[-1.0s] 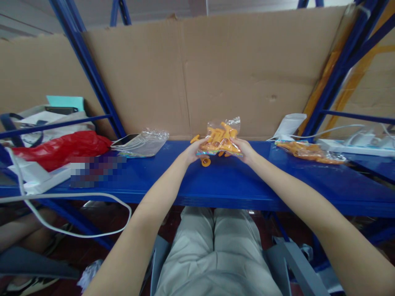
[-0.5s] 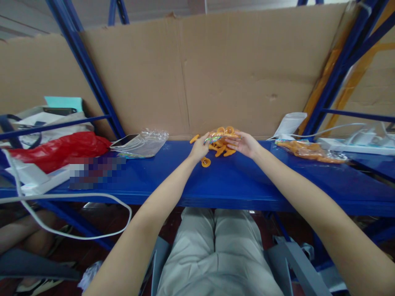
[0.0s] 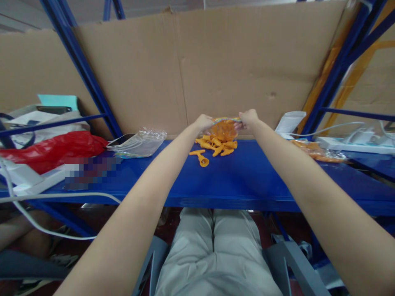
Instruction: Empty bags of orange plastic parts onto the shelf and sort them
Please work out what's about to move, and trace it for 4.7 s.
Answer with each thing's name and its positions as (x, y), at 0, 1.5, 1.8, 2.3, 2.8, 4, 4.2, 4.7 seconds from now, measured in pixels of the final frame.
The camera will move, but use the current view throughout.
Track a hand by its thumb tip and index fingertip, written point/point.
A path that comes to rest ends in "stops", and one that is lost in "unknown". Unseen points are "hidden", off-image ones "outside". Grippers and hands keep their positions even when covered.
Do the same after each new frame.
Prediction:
clear plastic bag with colorful header: (225, 128) (227, 119) (224, 115) (213, 104) (199, 94) (227, 125) (225, 124) (233, 128)
bunch of orange plastic parts: (219, 139) (221, 140) (219, 145) (219, 145) (219, 144) (227, 146) (226, 144) (217, 147)
left hand: (218, 123)/(220, 121) (218, 121)/(207, 112) (216, 123)/(211, 116) (200, 108)/(199, 108) (181, 103)/(184, 104) (202, 137)/(206, 124) (203, 138)/(207, 123) (212, 143)/(217, 130)
right hand: (238, 113)/(234, 115) (232, 93)/(228, 97) (234, 86)/(228, 90) (220, 122)/(217, 107) (212, 156)/(210, 151) (211, 157)/(207, 159) (211, 157)/(205, 156) (247, 116)/(234, 125)

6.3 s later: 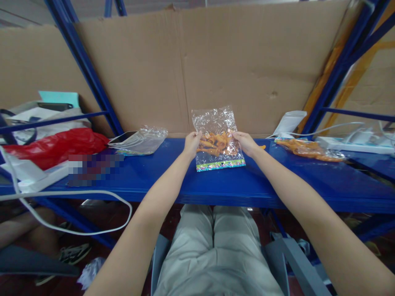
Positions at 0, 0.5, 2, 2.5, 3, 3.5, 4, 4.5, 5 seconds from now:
clear plastic bag with colorful header: (217, 139) (217, 141) (221, 141) (216, 143) (208, 136) (207, 145) (206, 143) (209, 141) (230, 126)
left hand: (203, 130)/(201, 135) (200, 128)/(198, 136) (200, 129)/(198, 135) (196, 129)/(196, 133) (185, 131)/(187, 131) (180, 131)/(183, 134) (180, 131)/(182, 134) (182, 131)/(183, 133) (209, 127)/(200, 119)
right hand: (228, 131)/(229, 136) (228, 131)/(228, 137) (234, 127)/(234, 135) (226, 127)/(228, 137) (225, 128)/(228, 138) (225, 133)/(227, 140) (224, 130)/(225, 138) (226, 128)/(227, 134) (252, 111)/(247, 117)

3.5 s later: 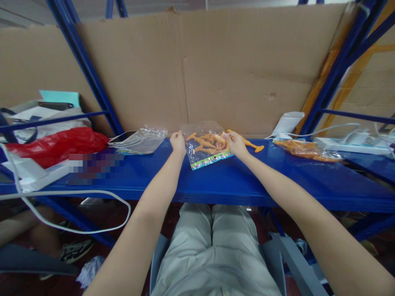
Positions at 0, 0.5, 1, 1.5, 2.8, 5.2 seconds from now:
clear plastic bag with colorful header: (206, 145) (205, 143) (208, 140) (229, 126) (147, 125) (141, 141)
left hand: (180, 131)/(182, 134) (179, 131)/(181, 133) (181, 131)/(182, 133) (208, 127)/(199, 119) (143, 132)/(136, 129) (199, 144)/(203, 140)
right hand: (224, 134)/(225, 140) (222, 130)/(224, 138) (225, 128)/(226, 134) (250, 111)/(245, 117) (164, 135)/(160, 127) (274, 147)/(283, 145)

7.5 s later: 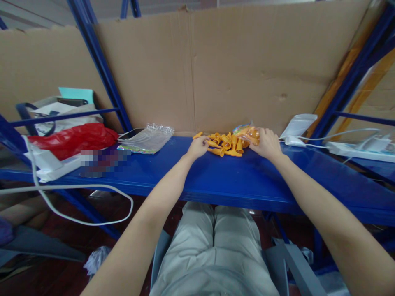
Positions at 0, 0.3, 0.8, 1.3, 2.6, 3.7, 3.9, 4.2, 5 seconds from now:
clear plastic bag with colorful header: (250, 136) (234, 144) (216, 142) (212, 141) (215, 141) (217, 136) (213, 133) (215, 135) (224, 132)
left hand: (205, 143)/(210, 141) (207, 141)/(210, 138) (208, 125)/(215, 132) (203, 135)/(204, 134) (200, 135)/(202, 132) (200, 131)/(202, 130) (198, 132)/(200, 129) (205, 133)/(208, 131) (210, 139)/(214, 135)
right hand: (249, 142)/(255, 130) (235, 151)/(232, 140) (222, 148)/(214, 138) (218, 144)/(217, 132) (234, 136)/(237, 138) (243, 127)/(244, 131) (238, 122)/(231, 131) (220, 135)/(220, 134) (234, 123)/(232, 126)

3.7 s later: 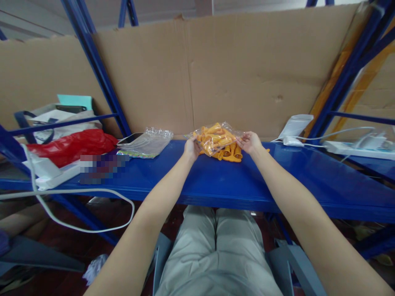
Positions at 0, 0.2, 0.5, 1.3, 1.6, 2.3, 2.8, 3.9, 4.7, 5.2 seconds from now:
left hand: (199, 134)/(201, 133) (197, 135)/(199, 132) (204, 136)/(207, 134) (210, 141)/(213, 138) (208, 137)/(212, 135) (207, 140)/(213, 133) (208, 140)/(215, 137) (212, 136)/(215, 134) (214, 136)/(218, 141) (218, 141)/(219, 141)
right hand: (242, 129)/(243, 133) (236, 124)/(229, 133) (219, 137)/(219, 137) (232, 125)/(230, 129) (226, 130)/(225, 128) (236, 125)/(233, 128) (231, 129)/(229, 131) (229, 129)/(231, 131) (229, 136)/(230, 136) (224, 138)/(226, 138)

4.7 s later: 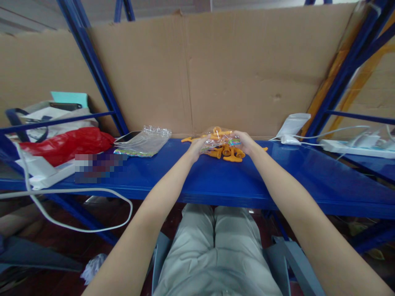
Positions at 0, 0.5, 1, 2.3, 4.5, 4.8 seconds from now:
clear plastic bag with colorful header: (218, 139) (217, 141) (218, 138) (217, 143) (226, 105) (231, 108)
left hand: (212, 134)/(216, 140) (217, 140)/(217, 139) (218, 139)/(217, 139) (211, 138)/(214, 140) (207, 90)/(209, 95) (206, 93)/(210, 102)
right hand: (227, 134)/(228, 135) (222, 137)/(224, 137) (223, 135)/(223, 135) (226, 132)/(225, 138) (238, 90)/(236, 95) (244, 102)/(243, 101)

